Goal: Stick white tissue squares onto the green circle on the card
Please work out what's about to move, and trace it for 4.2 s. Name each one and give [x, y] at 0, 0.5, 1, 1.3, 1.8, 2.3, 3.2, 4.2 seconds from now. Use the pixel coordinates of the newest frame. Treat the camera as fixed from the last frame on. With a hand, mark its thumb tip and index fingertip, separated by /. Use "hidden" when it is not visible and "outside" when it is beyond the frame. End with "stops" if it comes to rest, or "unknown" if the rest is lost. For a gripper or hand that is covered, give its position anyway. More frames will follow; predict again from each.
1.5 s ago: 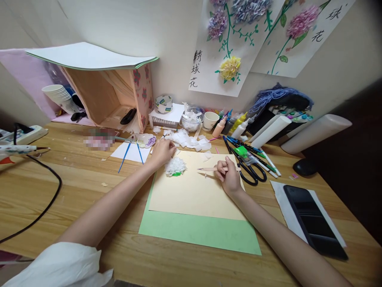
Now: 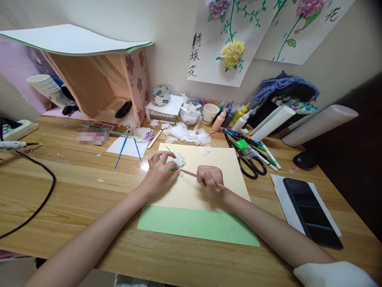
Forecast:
light wooden pencil: [200, 178] [198, 177] [194, 175] [193, 171] [197, 167] [195, 166] [202, 143] [200, 158]
small white tissue square: [207, 150] [207, 150] [207, 150] [207, 150] [207, 150] [207, 150] [201, 149] [189, 174]
left hand: [177, 170]/[177, 170] [175, 165]/[175, 166] [174, 162]/[174, 162] [161, 155]/[163, 152] [162, 155]/[163, 153] [162, 156]/[163, 154] [161, 155]/[162, 153] [185, 175]/[183, 176]
right hand: [206, 172]/[206, 189] [198, 172]/[199, 186] [193, 173]/[195, 184] [194, 164]/[197, 180] [201, 154]/[200, 176] [199, 153]/[198, 175] [199, 152]/[199, 151] [197, 162]/[199, 166]

